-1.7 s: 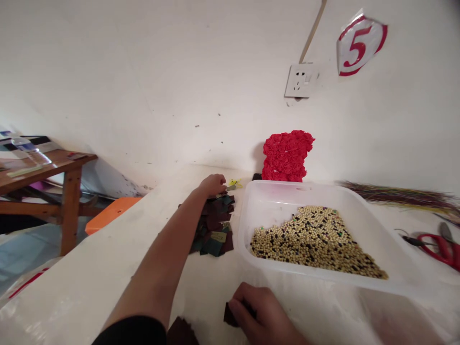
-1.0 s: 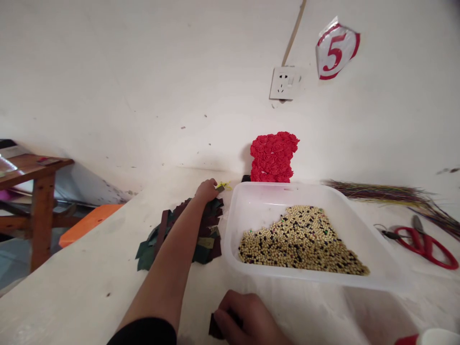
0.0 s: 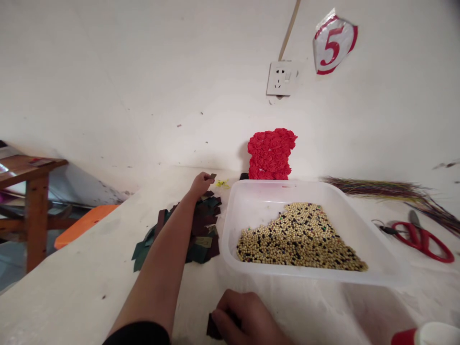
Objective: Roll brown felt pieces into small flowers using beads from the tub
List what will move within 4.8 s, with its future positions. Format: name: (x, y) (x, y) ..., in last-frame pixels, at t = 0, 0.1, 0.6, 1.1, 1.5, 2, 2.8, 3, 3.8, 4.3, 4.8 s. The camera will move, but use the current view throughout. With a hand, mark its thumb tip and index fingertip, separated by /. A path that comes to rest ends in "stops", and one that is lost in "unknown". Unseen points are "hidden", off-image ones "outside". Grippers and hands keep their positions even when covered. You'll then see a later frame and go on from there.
small brown felt scrap: (212, 177) (213, 180) (215, 182) (212, 189) (208, 196) (218, 201) (213, 192) (212, 194) (190, 190) (195, 189) (199, 189)

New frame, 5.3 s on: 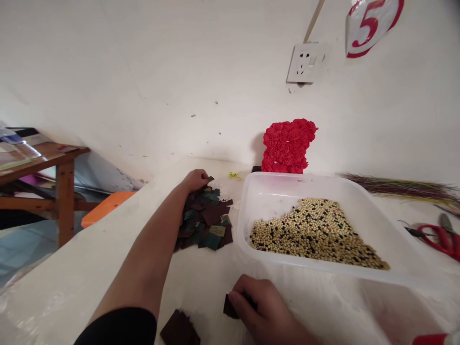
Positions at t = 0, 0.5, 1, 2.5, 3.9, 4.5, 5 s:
small brown felt square: (230, 307) (230, 307) (232, 303) (277, 315) outside outside outside
long brown felt strip: (177, 203) (177, 203) (177, 203) (177, 203) (178, 208) (188, 184) (267, 262)
left hand: (210, 179)/(208, 178) (197, 179)/(201, 178) (190, 211)/(193, 210) (271, 304)/(270, 297) (174, 189)/(171, 191) (186, 185)/(180, 181) (266, 299)/(295, 302)
right hand: (230, 292)/(231, 313) (231, 293)/(233, 312) (233, 289)/(238, 308) (282, 309)/(273, 315) outside/(278, 338) outside outside

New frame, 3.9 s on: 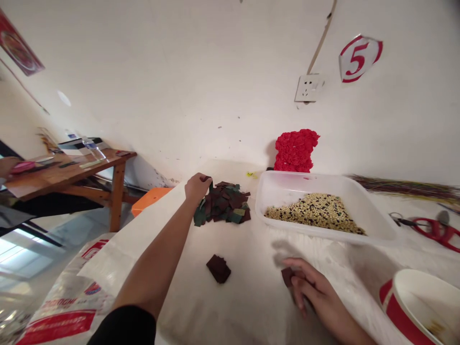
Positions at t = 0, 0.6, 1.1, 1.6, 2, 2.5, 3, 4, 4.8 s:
small brown felt square: (287, 277) (302, 290) (300, 295) hidden hidden hidden hidden (302, 293) (304, 291)
long brown felt strip: (211, 195) (232, 170) (285, 215) (307, 235) (300, 239) (290, 240) (303, 256) (283, 239) (222, 171)
left hand: (211, 178)/(208, 180) (231, 167)/(227, 166) (272, 216)/(287, 221) (300, 251)/(299, 252) (298, 244)/(304, 245) (295, 236)/(297, 239) (307, 250)/(307, 246) (283, 228)/(284, 230) (217, 180)/(218, 177)
right hand: (293, 274)/(282, 268) (298, 284)/(296, 288) (297, 288)/(292, 290) (300, 278)/(302, 290) (305, 273)/(300, 274) (292, 278)/(292, 285) (300, 268)/(305, 285) (290, 286)/(295, 300) (286, 281)/(300, 299)

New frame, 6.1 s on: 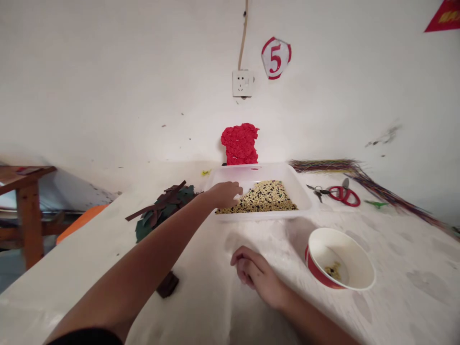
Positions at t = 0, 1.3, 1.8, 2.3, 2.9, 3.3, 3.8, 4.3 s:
small brown felt square: hidden (241, 267) (240, 266) (240, 265) (240, 264) (242, 262) (257, 266) (258, 263)
right hand: (242, 263)/(234, 267) (241, 272)/(228, 269) (240, 271)/(228, 266) (240, 271)/(228, 265) (239, 269)/(229, 263) (242, 267)/(234, 262) (255, 269)/(251, 262) (255, 264)/(255, 261)

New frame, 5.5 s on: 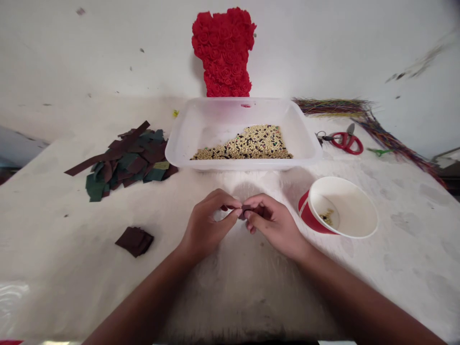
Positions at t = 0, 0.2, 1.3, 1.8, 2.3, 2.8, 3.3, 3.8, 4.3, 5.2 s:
small brown felt square: (244, 212) (244, 211) (243, 212) (241, 214) (241, 213) (237, 215) (237, 220) (240, 220) (241, 213) (241, 223)
left hand: (237, 211)/(240, 209) (238, 210)/(243, 206) (235, 210)/(235, 208) (235, 212)/(234, 208) (236, 213)/(236, 211) (237, 210)/(232, 209) (239, 214)/(235, 210) (238, 214)/(231, 215) (240, 217)/(231, 215) (242, 217)/(233, 223)
right hand: (245, 214)/(245, 208) (245, 215)/(244, 208) (244, 215)/(243, 208) (244, 215)/(242, 215) (245, 215)/(242, 215) (240, 222)/(237, 224) (242, 221)/(242, 230) (244, 216)/(245, 226) (246, 214)/(247, 223) (245, 219)/(251, 231)

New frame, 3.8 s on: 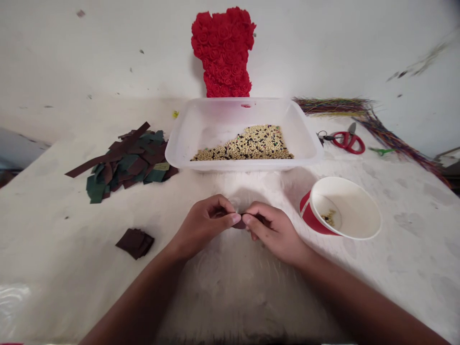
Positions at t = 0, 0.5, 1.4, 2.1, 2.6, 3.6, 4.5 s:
small brown felt square: (241, 221) (242, 214) (242, 224) (241, 214) (246, 208) (240, 222) (241, 224)
left hand: (239, 215)/(232, 216) (241, 218)/(232, 217) (243, 219)/(234, 224) (241, 214)/(233, 219) (241, 214)/(246, 211) (239, 213)/(240, 217) (242, 215)/(239, 221)
right hand: (245, 217)/(246, 228) (248, 215)/(248, 224) (246, 220)/(253, 233) (248, 214)/(249, 228) (253, 204)/(253, 220) (245, 219)/(245, 232) (247, 218)/(248, 234)

